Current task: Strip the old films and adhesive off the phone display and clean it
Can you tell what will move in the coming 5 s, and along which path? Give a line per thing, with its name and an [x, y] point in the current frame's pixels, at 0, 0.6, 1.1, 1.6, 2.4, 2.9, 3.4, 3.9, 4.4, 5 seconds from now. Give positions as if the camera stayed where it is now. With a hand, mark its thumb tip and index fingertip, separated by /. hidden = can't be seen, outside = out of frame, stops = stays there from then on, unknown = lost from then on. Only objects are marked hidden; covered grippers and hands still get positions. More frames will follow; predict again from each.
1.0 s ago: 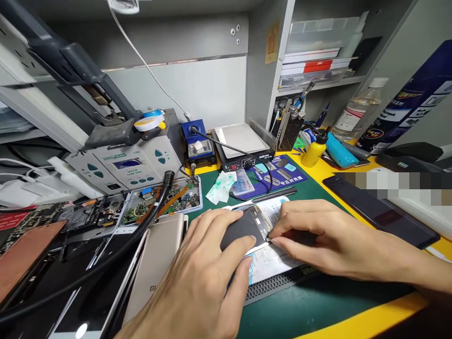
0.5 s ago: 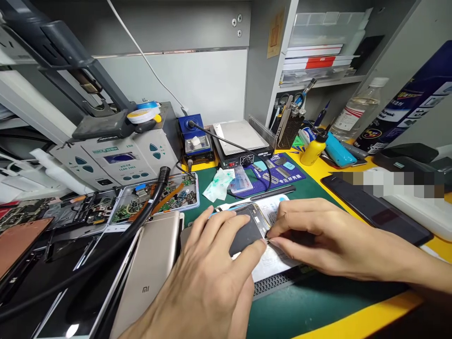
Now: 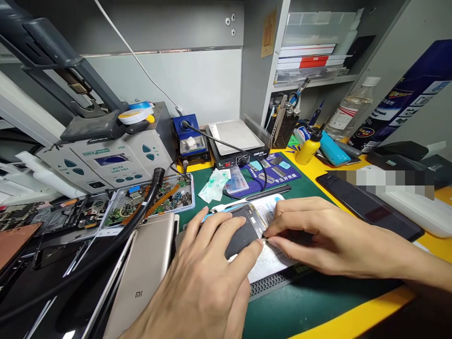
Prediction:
small dark adhesive film scrap: [264, 239] [266, 238] [263, 240] [272, 247] [272, 260] [272, 266] [275, 268] hidden hidden [263, 250]
left hand: [240, 264]/[261, 245] [245, 265]/[264, 244] [242, 266]/[261, 247] [245, 258]/[258, 247] [250, 263]/[269, 269] [251, 267]/[275, 267] [261, 269]/[280, 278] [258, 260]/[280, 268] [259, 257]/[272, 266] [253, 255]/[264, 275]
right hand: [276, 243]/[273, 248] [279, 242]/[271, 246] [275, 244]/[269, 247] [282, 247]/[278, 251] [286, 261]/[275, 268] [286, 264]/[278, 271] [282, 269]/[287, 278] [283, 262]/[270, 263] [281, 261]/[273, 267] [280, 259]/[268, 259]

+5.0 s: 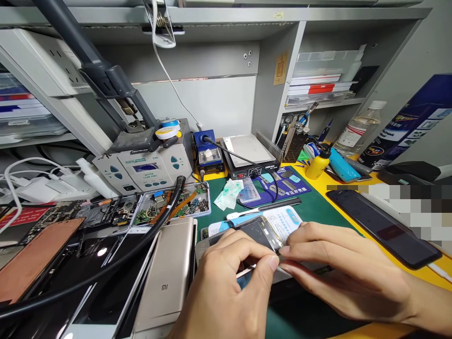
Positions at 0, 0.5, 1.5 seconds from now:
left hand: [270, 256]/[279, 275] [257, 264]/[269, 250] [255, 270]/[273, 253]
right hand: [293, 262]/[283, 260] [292, 252]/[291, 255] [288, 252]/[284, 258]

